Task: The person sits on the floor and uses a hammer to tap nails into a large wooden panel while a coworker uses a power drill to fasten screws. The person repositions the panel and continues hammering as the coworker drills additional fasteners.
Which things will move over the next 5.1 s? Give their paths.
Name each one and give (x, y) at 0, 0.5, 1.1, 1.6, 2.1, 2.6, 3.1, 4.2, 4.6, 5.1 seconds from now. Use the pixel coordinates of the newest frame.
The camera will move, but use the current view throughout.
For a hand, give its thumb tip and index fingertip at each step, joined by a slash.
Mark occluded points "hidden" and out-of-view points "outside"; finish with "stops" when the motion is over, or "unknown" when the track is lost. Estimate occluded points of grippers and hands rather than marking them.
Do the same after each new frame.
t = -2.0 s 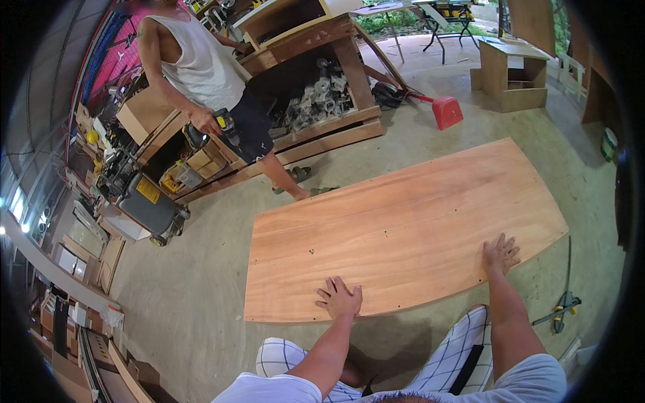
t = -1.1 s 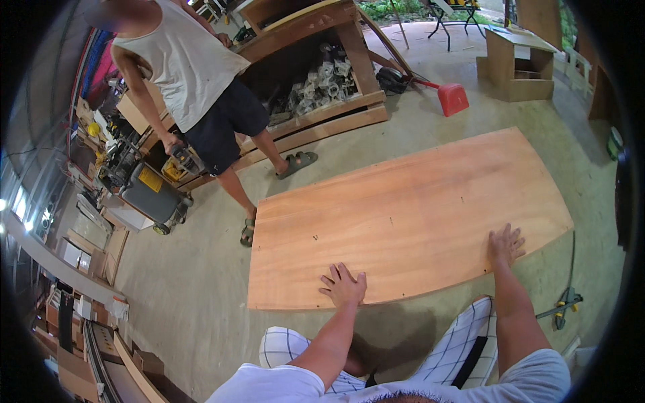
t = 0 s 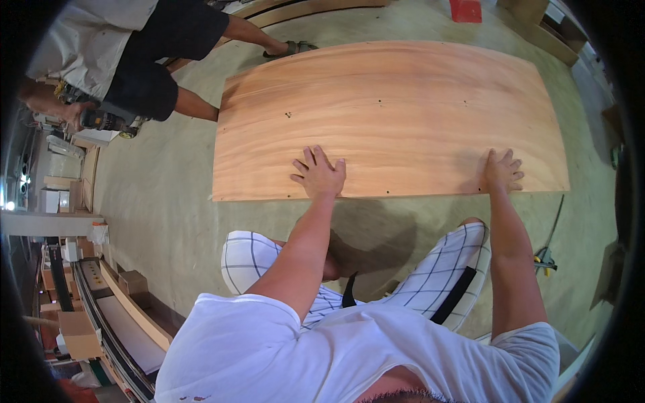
left hand: (340, 161)/(314, 147) (340, 162)/(313, 147) (341, 161)/(315, 147) (377, 204)/(351, 175) (439, 311)/(438, 258) unknown

